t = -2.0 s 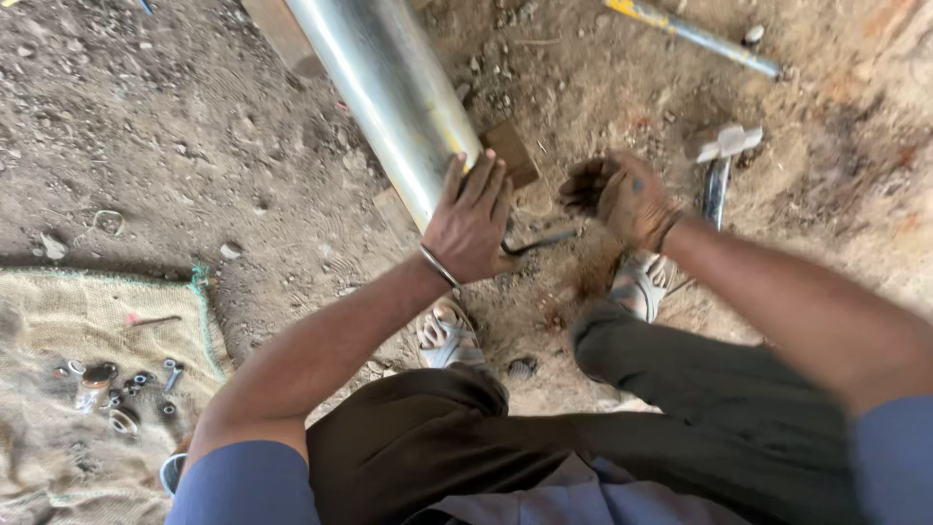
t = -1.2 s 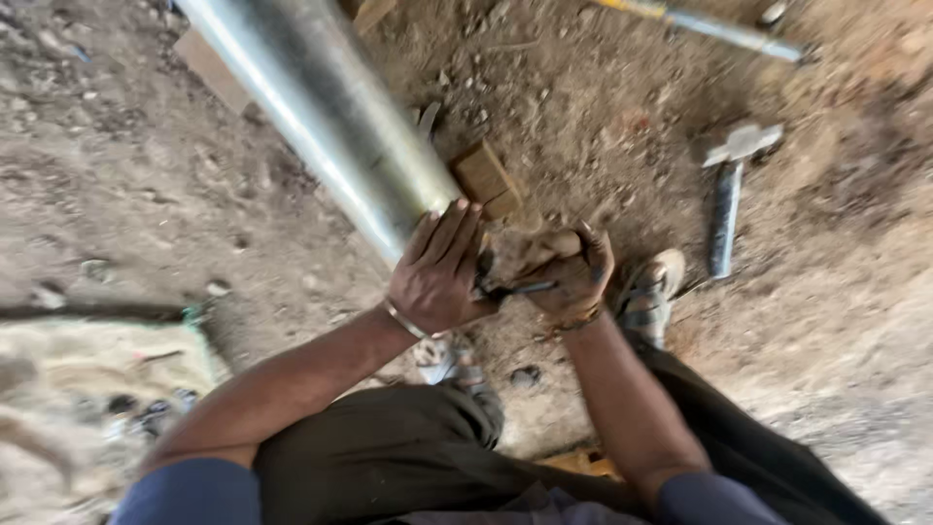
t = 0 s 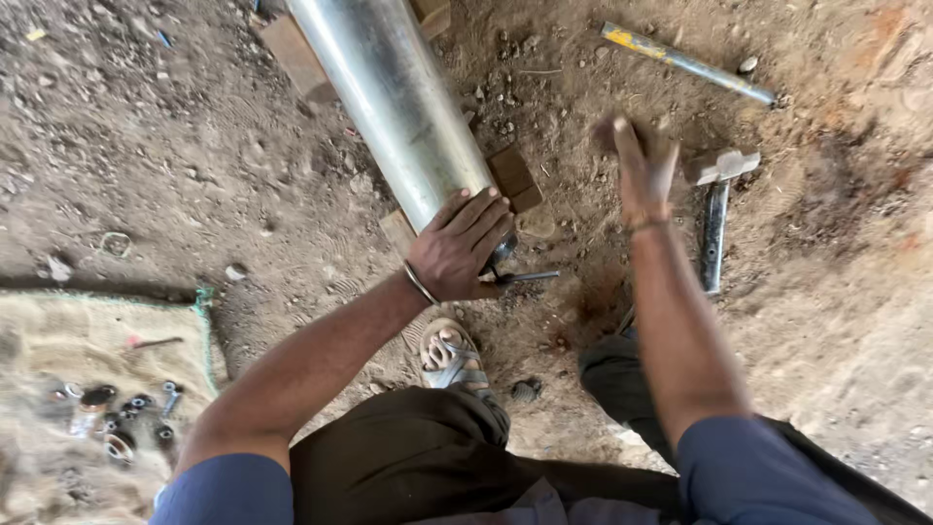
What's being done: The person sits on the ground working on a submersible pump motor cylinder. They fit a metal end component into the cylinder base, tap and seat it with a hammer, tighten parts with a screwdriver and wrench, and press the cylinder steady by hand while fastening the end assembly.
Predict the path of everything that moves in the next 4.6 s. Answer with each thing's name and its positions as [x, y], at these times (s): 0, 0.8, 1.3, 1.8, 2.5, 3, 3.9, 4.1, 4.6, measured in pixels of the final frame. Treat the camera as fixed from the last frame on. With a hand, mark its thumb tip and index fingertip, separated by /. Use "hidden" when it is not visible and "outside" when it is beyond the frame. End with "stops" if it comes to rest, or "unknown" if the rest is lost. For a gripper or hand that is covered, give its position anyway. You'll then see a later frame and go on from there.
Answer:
small sledge hammer with metal handle: [717, 211] [717, 211] [716, 213] [663, 289] [667, 290] [630, 319] [610, 356] [626, 384] [615, 335]
dark L-shaped hex key: [526, 277] [526, 277] [526, 277] [526, 277] [526, 277] [526, 286] [521, 285] [522, 284] [505, 293]
right hand: [626, 117]/[610, 114] [658, 145]/[674, 125] [684, 189]/[718, 187] [626, 279]/[640, 283] [634, 277]/[639, 275] [611, 302]/[618, 300] [582, 351]/[596, 346] [590, 380]/[599, 355] [600, 346]/[611, 320]

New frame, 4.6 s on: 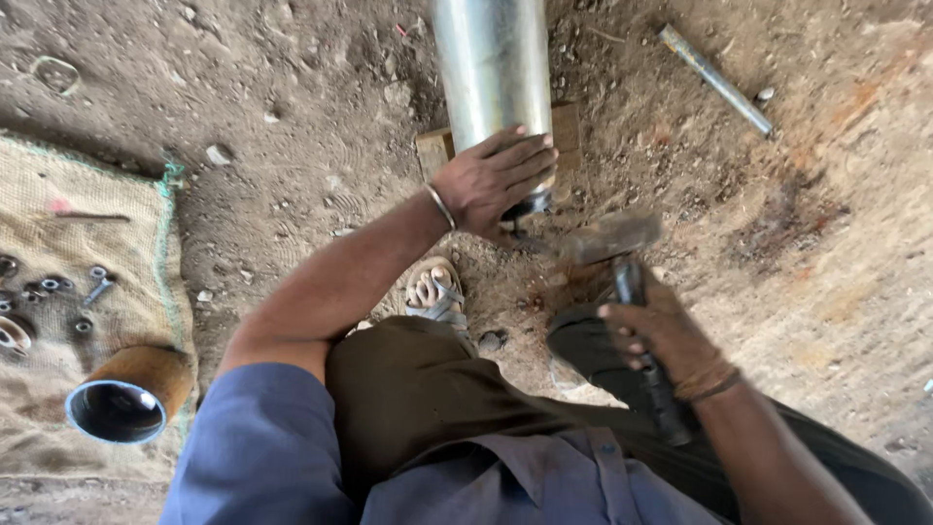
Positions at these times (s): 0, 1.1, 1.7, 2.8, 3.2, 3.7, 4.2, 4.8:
small sledge hammer with metal handle: [634, 303] [702, 294] [664, 304] [552, 299] [559, 288] [665, 161] [707, 172] [707, 172]
dark L-shaped hex key: [534, 245] [507, 237] [507, 237] [507, 237] [507, 237] [507, 237] [500, 225] [491, 227]
left hand: [523, 254]/[553, 163] [510, 252]/[553, 164] [508, 248]/[555, 160] [497, 247]/[549, 163] [495, 240]/[546, 162] [501, 241]/[555, 157] [548, 121]/[539, 87] [550, 107]/[543, 89]
right hand: [613, 311]/[623, 289] [661, 295]/[675, 287] [615, 293]/[625, 293] [541, 303]/[565, 281] [542, 291]/[570, 263] [629, 183]/[644, 171] [457, 276]/[448, 269] [471, 274]/[437, 247]

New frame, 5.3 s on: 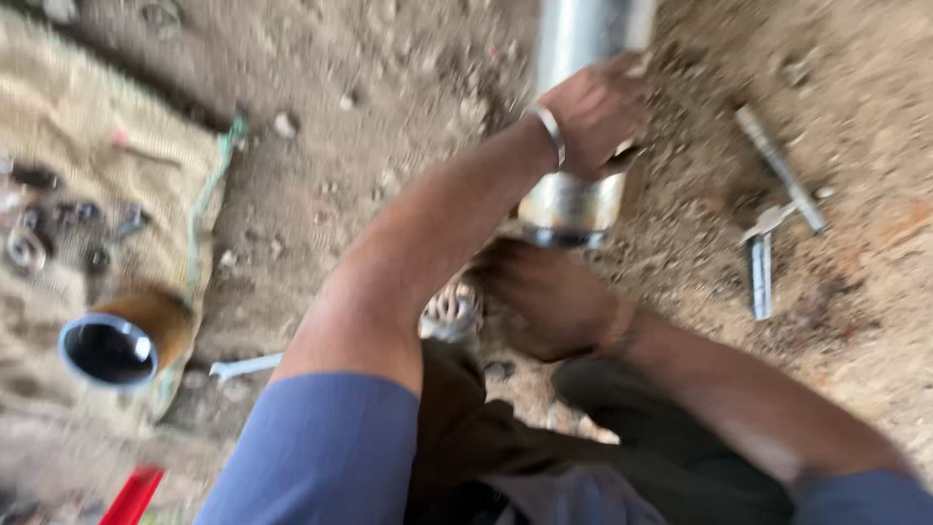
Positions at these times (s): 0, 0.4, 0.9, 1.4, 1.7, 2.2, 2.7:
dark L-shaped hex key: [537, 261] [530, 262] [546, 258] [528, 260] [517, 262] [517, 262] [544, 256]
right hand: [500, 322]/[466, 276] [441, 323]/[443, 307] [424, 304]/[419, 292] [406, 297]/[396, 279] [410, 302]/[400, 282] [447, 321]/[458, 313] [420, 296]/[420, 293]

